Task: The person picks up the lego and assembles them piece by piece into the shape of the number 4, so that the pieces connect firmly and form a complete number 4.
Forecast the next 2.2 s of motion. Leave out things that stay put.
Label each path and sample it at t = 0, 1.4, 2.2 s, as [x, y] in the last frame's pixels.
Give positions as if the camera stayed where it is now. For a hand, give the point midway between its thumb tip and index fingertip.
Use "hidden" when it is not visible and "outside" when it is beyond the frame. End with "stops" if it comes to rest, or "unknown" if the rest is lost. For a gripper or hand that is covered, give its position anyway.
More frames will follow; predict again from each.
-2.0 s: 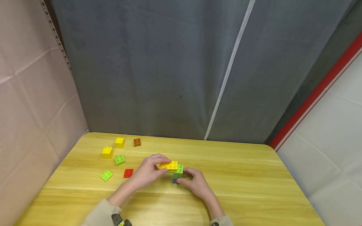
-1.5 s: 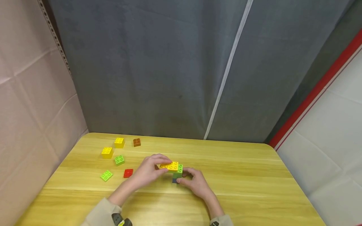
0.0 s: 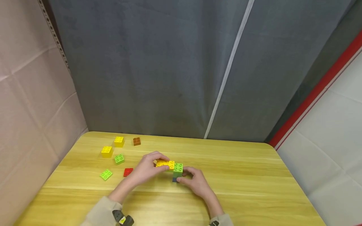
right hand: [177, 176] [178, 168] [178, 169]

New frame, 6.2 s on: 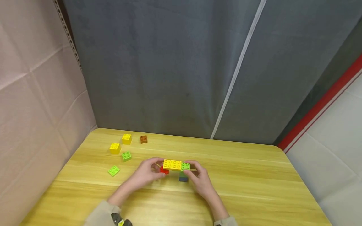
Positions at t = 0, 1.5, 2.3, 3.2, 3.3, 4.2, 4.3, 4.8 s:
left hand: [165, 169] [169, 166] stops

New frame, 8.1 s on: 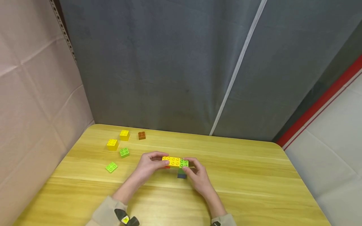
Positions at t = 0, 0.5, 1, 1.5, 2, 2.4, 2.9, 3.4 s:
left hand: [168, 160] [168, 161] [168, 162] [168, 163] [168, 163] [168, 163] [167, 162] [157, 162]

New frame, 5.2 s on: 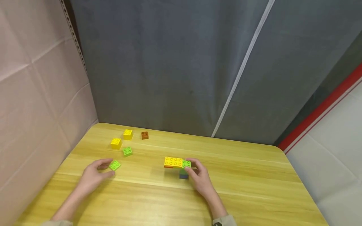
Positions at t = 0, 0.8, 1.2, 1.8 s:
flat lime green lego plate: [115, 165] [118, 165] [125, 162] [139, 157]
left hand: [111, 167] [117, 166] [123, 163] [139, 158]

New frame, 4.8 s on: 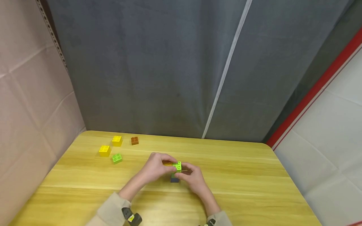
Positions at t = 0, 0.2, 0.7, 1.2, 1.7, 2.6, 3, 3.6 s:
left hand: [177, 168] [177, 168] [177, 168] [177, 168] [178, 170] [177, 170] [177, 171] [135, 159]

